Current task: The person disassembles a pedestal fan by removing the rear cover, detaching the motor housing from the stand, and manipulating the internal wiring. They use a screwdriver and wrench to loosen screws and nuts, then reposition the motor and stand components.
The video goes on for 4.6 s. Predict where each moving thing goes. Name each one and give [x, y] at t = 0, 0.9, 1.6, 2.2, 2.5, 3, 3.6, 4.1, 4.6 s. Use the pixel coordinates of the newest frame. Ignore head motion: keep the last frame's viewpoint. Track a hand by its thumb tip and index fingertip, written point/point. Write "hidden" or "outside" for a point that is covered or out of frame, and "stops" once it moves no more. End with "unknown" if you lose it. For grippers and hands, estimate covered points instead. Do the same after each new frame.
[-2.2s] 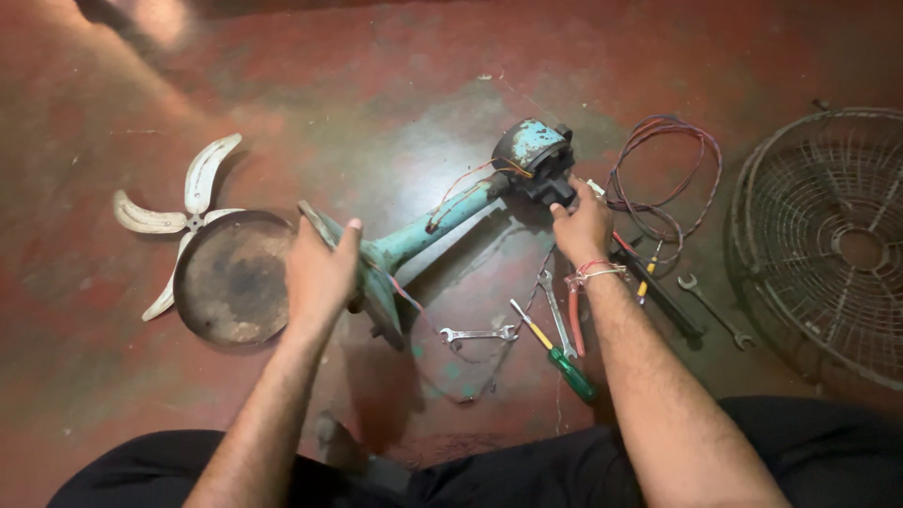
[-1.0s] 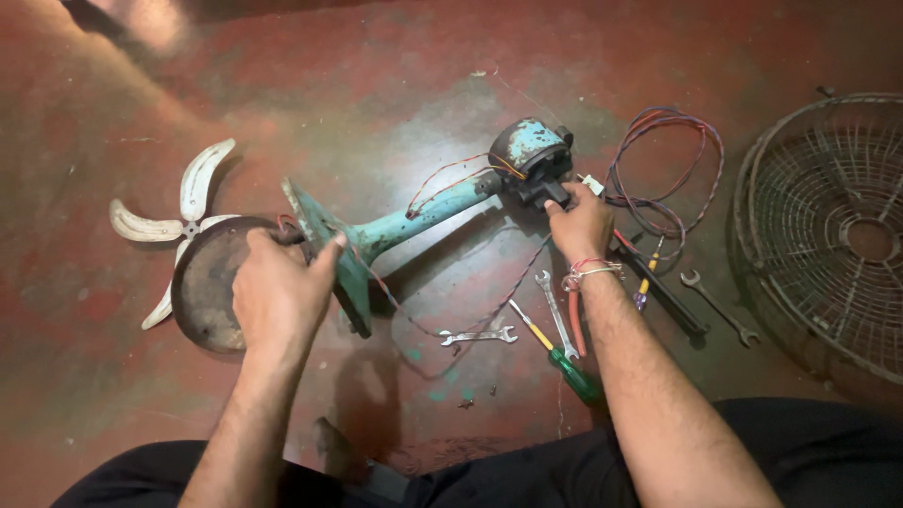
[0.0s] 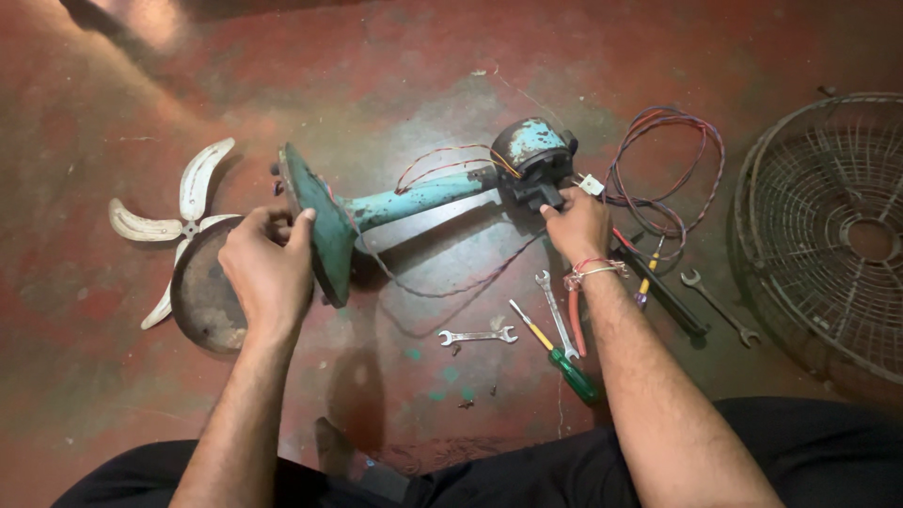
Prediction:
teal pedestal fan stand with motor: [427, 195] [428, 186] [426, 212] [427, 217] [427, 218] [426, 228] [425, 226] [423, 225] [431, 219]
left hand: [310, 213]/[293, 212] [307, 224]/[290, 189] [307, 222]/[286, 253] [339, 253]/[322, 287] [321, 233]/[305, 263] [347, 283]/[333, 312] [340, 261]/[316, 289] [333, 243]/[314, 219] [345, 225]/[325, 205]
right hand: [544, 209]/[559, 201] [542, 212]/[557, 200] [544, 208]/[559, 198] [543, 206]/[561, 193] [542, 191]/[550, 194] [511, 215]/[517, 216] [503, 219]/[501, 221] [487, 224]/[485, 220] [488, 203]/[483, 209]

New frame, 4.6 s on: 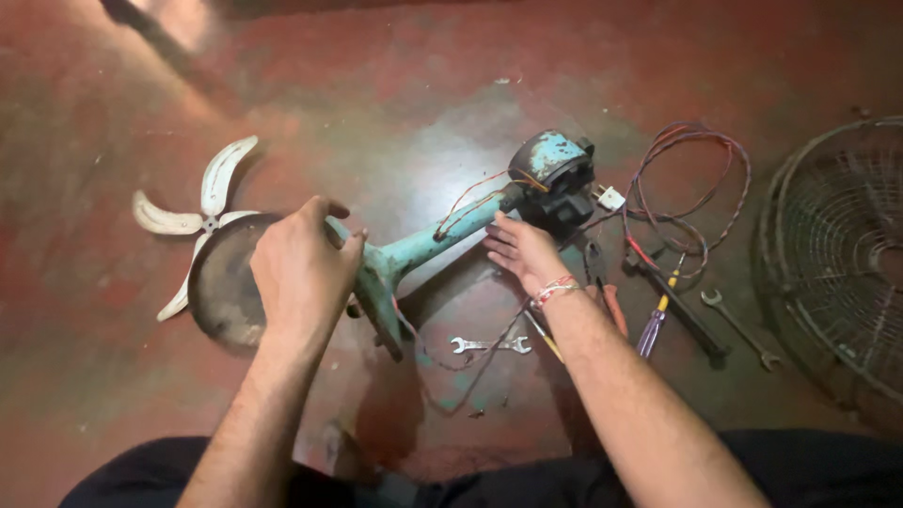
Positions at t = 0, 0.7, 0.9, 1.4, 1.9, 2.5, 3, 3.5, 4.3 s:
teal pedestal fan stand with motor: [447, 231] [462, 228] [461, 231] [461, 230] [467, 227] [463, 226] [486, 168] [470, 125] [448, 143]
left hand: [361, 233]/[342, 212] [502, 195]/[471, 184] [444, 253]/[419, 239] [437, 265]/[430, 248] [441, 264]/[438, 254] [447, 264]/[434, 232] [463, 224]/[439, 195] [477, 192]/[447, 159] [476, 206]/[436, 171]
right hand: [502, 216]/[496, 222] [499, 206]/[487, 205] [510, 200]/[499, 197] [529, 197]/[511, 195] [528, 197]/[508, 195] [527, 191]/[512, 187] [554, 112]/[529, 114] [490, 58]/[480, 54] [437, 128]/[433, 110]

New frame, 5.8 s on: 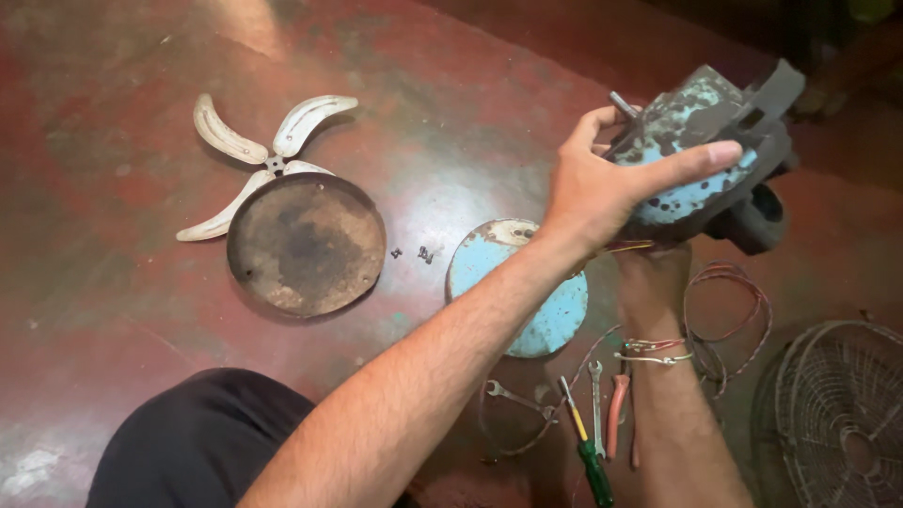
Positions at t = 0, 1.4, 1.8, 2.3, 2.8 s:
left hand: [715, 160]/[643, 117] [704, 158]/[643, 121] [699, 156]/[633, 122] [698, 154]/[626, 113] [683, 156]/[666, 163]
right hand: [607, 225]/[630, 196] [597, 218]/[613, 207] [593, 210]/[608, 194] [587, 205]/[612, 170] [580, 178]/[635, 161]

